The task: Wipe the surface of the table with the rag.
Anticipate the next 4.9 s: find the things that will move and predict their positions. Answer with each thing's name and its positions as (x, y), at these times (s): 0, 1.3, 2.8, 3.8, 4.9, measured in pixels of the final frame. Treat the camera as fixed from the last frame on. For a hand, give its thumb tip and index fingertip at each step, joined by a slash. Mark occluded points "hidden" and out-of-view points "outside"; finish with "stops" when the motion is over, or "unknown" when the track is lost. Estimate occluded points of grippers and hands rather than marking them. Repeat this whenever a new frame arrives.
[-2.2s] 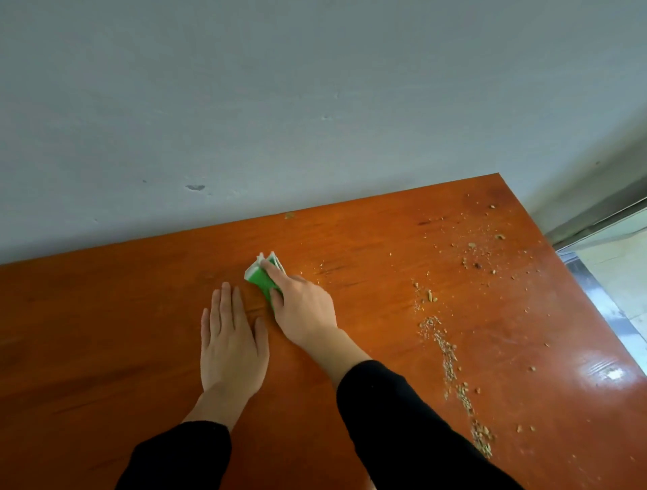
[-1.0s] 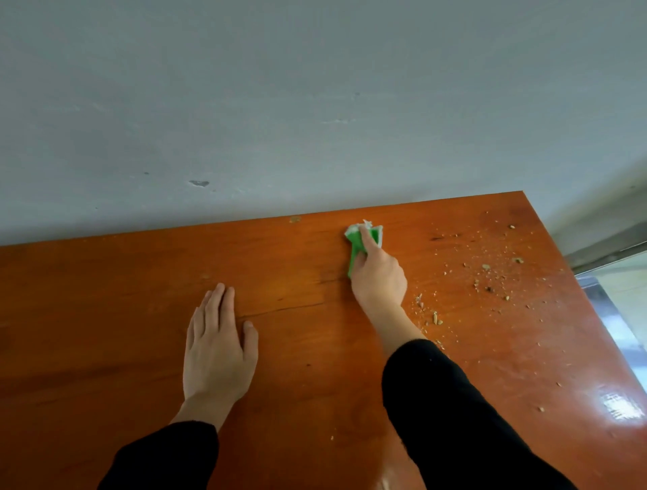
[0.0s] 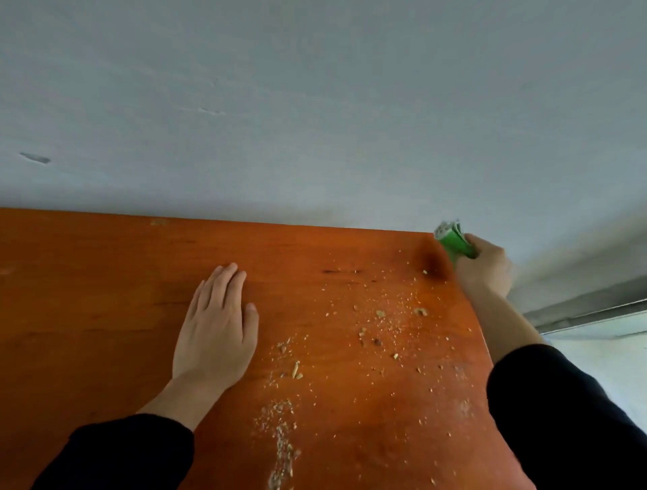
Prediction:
green rag: (455, 242) (374, 241) (378, 296) (414, 418) (363, 443)
left hand: (252, 300)/(240, 268) (252, 299)/(241, 271) (247, 295)/(242, 270) (234, 358)/(227, 319) (211, 463)/(205, 405)
right hand: (461, 258)/(455, 239) (386, 246)/(380, 227) (390, 307)/(382, 283) (440, 434)/(422, 403) (401, 457)/(366, 427)

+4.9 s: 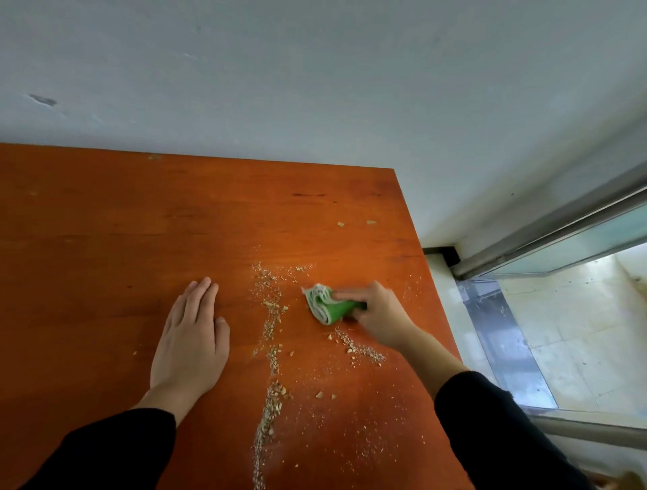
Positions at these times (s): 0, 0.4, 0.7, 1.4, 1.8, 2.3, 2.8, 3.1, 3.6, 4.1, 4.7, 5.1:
green rag: (330, 305) (349, 266) (301, 234) (315, 259) (249, 238) (265, 378) (392, 307) (437, 276) (395, 331) (439, 330) (475, 377) (414, 429)
pile of crumbs: (275, 359) (275, 359) (275, 359) (275, 359) (275, 359) (284, 399) (306, 404) stops
left hand: (221, 313)/(211, 281) (222, 312)/(212, 279) (221, 310)/(211, 277) (221, 312)/(211, 280) (213, 308)/(206, 278) (198, 325)/(202, 283) (242, 351)/(238, 317) (242, 351)/(239, 319) (244, 352)/(240, 322) stops
right hand: (357, 310)/(331, 294) (359, 275)/(353, 253) (320, 241)/(306, 224) (328, 266)/(317, 246) (278, 238)/(253, 226) (300, 358)/(264, 365) (397, 318)/(394, 291) (445, 282)/(448, 264) (408, 343)/(397, 321) (445, 341)/(442, 322) (484, 391)/(484, 365) (429, 443)/(418, 413)

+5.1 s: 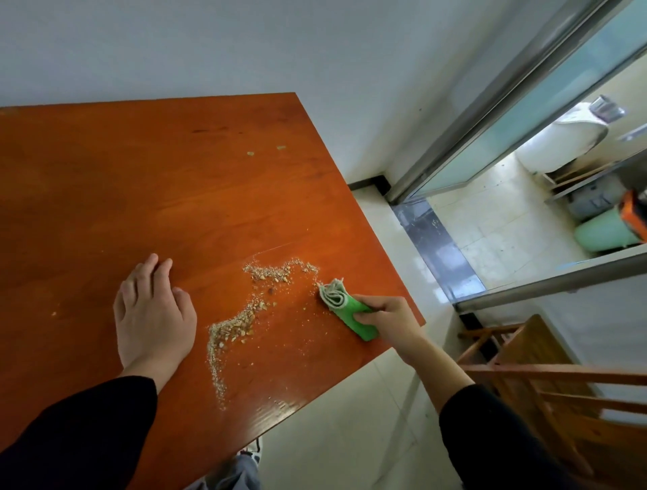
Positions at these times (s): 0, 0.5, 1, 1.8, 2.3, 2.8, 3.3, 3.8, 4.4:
green rag: (348, 308) (354, 310) (366, 254) (335, 256) (277, 232) (251, 330) (381, 299) (289, 337) (263, 294)
pile of crumbs: (248, 311) (248, 311) (248, 311) (248, 311) (248, 311) (238, 349) (246, 357) (235, 349) (236, 363)
left hand: (176, 289)/(166, 265) (176, 289)/(166, 265) (175, 288)/(165, 265) (175, 289)/(165, 265) (175, 288)/(165, 264) (167, 302)/(164, 272) (176, 380)/(176, 342) (176, 373)/(176, 337) (167, 380)/(170, 335)
right hand: (361, 314)/(349, 295) (359, 316)/(362, 299) (372, 263)/(374, 243) (342, 265)/(338, 244) (295, 238)/(281, 221) (277, 328)/(254, 318) (385, 306)/(387, 288) (296, 348)/(302, 327) (282, 310)/(270, 284)

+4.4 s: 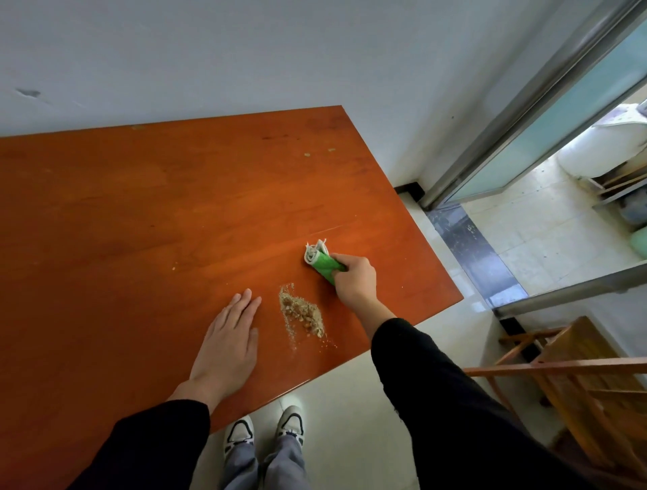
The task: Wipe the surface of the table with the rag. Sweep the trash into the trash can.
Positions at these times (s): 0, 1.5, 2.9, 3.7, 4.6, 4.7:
green rag: (323, 262) (475, 214) (442, 256) (549, 274) (437, 334) (404, 325)
trash can with black liner: hidden (444, 211) (387, 253) (537, 299) (380, 425) (344, 423)
left hand: (255, 318)/(255, 286) (449, 193)/(444, 182) (390, 261)/(387, 265) (508, 296)/(496, 305) (336, 438)/(331, 438) (305, 443)/(296, 442)
right hand: (339, 274)/(329, 255) (482, 219)/(475, 213) (441, 258)/(442, 263) (543, 276)/(545, 281) (432, 342)/(437, 354) (400, 333)/(409, 348)

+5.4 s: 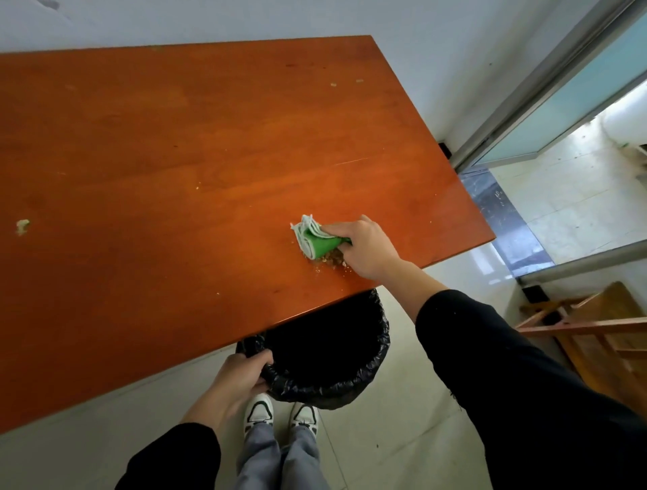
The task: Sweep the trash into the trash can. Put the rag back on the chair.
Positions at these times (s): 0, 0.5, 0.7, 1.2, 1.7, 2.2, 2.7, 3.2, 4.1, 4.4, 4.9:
green rag: (317, 238) (326, 331) (365, 264) (309, 336) (271, 326) (381, 323) (508, 333) (570, 253) (465, 185) (439, 191) (432, 196)
trash can with black liner: (315, 343) (301, 358) (301, 354) (292, 364) (283, 370) (330, 359) (468, 336) (535, 263) (433, 182) (411, 191) (399, 199)
pile of crumbs: (334, 260) (303, 360) hidden hidden hidden hidden hidden hidden hidden hidden hidden
left hand: (272, 360)/(274, 363) (261, 363)/(262, 363) (260, 366)/(258, 366) (251, 370)/(248, 369) (242, 379)/(241, 378) (306, 367)/(300, 365) (462, 335)/(439, 337) (539, 251)/(529, 258) (440, 182)/(431, 189) (406, 201)/(404, 199) (390, 210)/(374, 211)
right hand: (350, 242)/(322, 224) (358, 323)/(328, 307) (372, 275)/(365, 255) (342, 326)/(311, 320) (313, 319)/(274, 313) (380, 338)/(371, 327) (514, 340)/(519, 337) (572, 257)/(581, 257) (468, 187)/(471, 188) (442, 191)/(444, 194) (434, 197)/(436, 198)

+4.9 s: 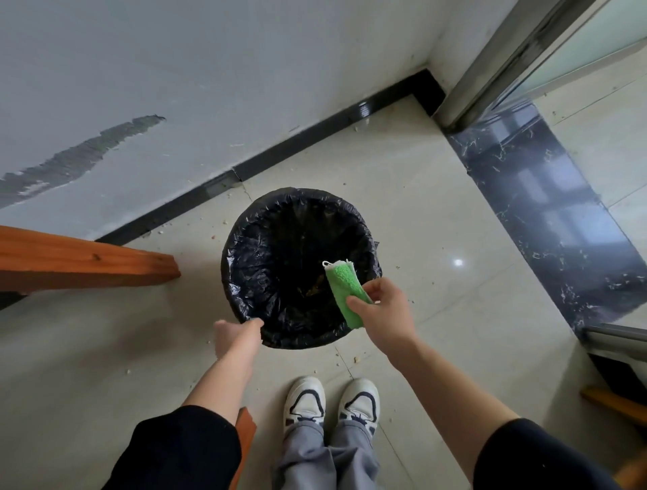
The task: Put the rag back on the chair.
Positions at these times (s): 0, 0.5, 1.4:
green rag: (347, 292) outside hidden
left hand: (258, 322)/(227, 323) (513, 248)/(449, 272) unknown
right hand: (351, 297)/(358, 294) outside unknown

